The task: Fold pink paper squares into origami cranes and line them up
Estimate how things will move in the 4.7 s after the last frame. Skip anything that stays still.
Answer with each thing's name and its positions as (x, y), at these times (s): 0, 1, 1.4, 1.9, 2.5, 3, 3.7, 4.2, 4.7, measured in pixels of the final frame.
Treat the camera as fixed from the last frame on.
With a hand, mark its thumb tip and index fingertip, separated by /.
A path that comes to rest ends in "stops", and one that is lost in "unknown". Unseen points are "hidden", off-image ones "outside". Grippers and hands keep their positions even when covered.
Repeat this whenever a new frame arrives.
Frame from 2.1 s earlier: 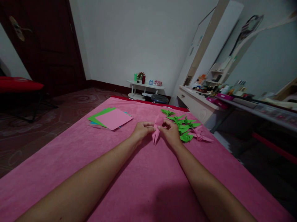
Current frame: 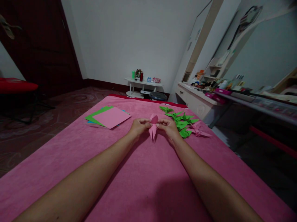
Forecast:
left hand: (153, 125)/(152, 122) (152, 125)/(154, 124) (149, 125)/(155, 124) (152, 126)/(155, 125) (150, 127)/(155, 126) (155, 125)/(155, 121) (152, 122)/(150, 115) (154, 125)/(153, 121) (154, 125)/(152, 122)

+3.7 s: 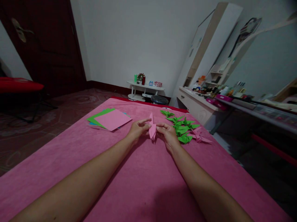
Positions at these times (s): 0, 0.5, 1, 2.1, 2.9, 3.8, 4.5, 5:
left hand: (153, 126)/(151, 119) (155, 129)/(154, 125) (155, 129)/(153, 126) (155, 130)/(154, 128) (156, 131)/(154, 129) (155, 130)/(153, 126) (152, 130)/(150, 119) (154, 130)/(150, 123)
right hand: (156, 128)/(158, 126) (155, 129)/(157, 126) (155, 129)/(156, 129) (155, 129)/(156, 131) (155, 129)/(156, 132) (154, 128)/(155, 132) (153, 129)/(154, 132) (154, 130)/(157, 132)

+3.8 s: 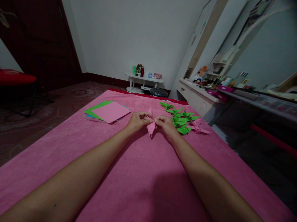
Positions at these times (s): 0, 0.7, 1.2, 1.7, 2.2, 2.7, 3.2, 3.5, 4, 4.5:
left hand: (154, 121)/(153, 117) (152, 121)/(149, 110) (154, 122)/(149, 115) (153, 123)/(148, 123) (154, 122)/(151, 124) (153, 122)/(150, 124) (151, 120)/(152, 119) (153, 124)/(154, 120) stops
right hand: (154, 119)/(155, 123) (152, 121)/(154, 123) (153, 122)/(156, 124) (154, 123)/(162, 121) (156, 121)/(164, 122) (155, 121)/(163, 122) (156, 118)/(154, 112) (154, 121)/(150, 116) (153, 119)/(149, 113) (157, 120)/(157, 121)

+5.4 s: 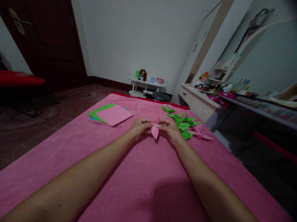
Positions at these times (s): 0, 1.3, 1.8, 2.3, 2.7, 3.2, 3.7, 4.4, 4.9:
right hand: (157, 126)/(159, 123) (158, 128)/(155, 127) (159, 128)/(154, 129) (159, 128)/(154, 129) (158, 126)/(157, 125) (158, 124)/(156, 122) (158, 123)/(157, 123) stops

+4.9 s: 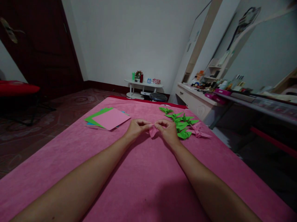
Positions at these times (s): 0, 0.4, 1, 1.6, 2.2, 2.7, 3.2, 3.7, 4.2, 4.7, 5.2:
partly folded pink paper crane: (153, 131) (153, 131) (150, 137) (150, 137) (152, 133) (155, 120) (152, 122) (153, 127) (152, 129) (152, 134) (154, 132)
left hand: (153, 126)/(152, 126) (154, 125)/(151, 127) (153, 129)/(150, 131) (153, 132)/(150, 132) (152, 131)/(150, 134) (156, 124)/(156, 124) (153, 128)/(150, 130) (153, 126)/(149, 130) (154, 126)/(149, 129) (154, 125)/(150, 130) (153, 121)/(151, 132)
right hand: (156, 125)/(155, 126) (156, 125)/(155, 126) (152, 131)/(154, 130) (152, 129)/(155, 132) (155, 130)/(157, 133) (160, 121)/(159, 123) (155, 126)/(155, 130) (155, 126)/(157, 132) (156, 126)/(157, 133) (155, 127)/(155, 133) (157, 126)/(158, 133)

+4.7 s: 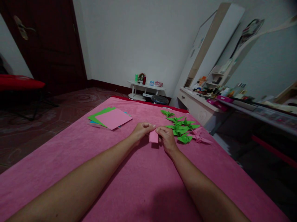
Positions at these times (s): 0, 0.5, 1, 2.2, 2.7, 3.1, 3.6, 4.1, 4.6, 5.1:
partly folded pink paper crane: (154, 136) (155, 134) (152, 124) (150, 133) (156, 129) (156, 128) (153, 124) (153, 125) (155, 128) (156, 127)
right hand: (157, 130)/(157, 136) (158, 129)/(160, 135) (155, 129)/(155, 134) (152, 131)/(151, 136) (157, 127)/(155, 129) (158, 127)/(157, 124) (155, 129)/(157, 126) (157, 130)/(157, 129) (158, 128)/(158, 129) (160, 128)/(160, 128)

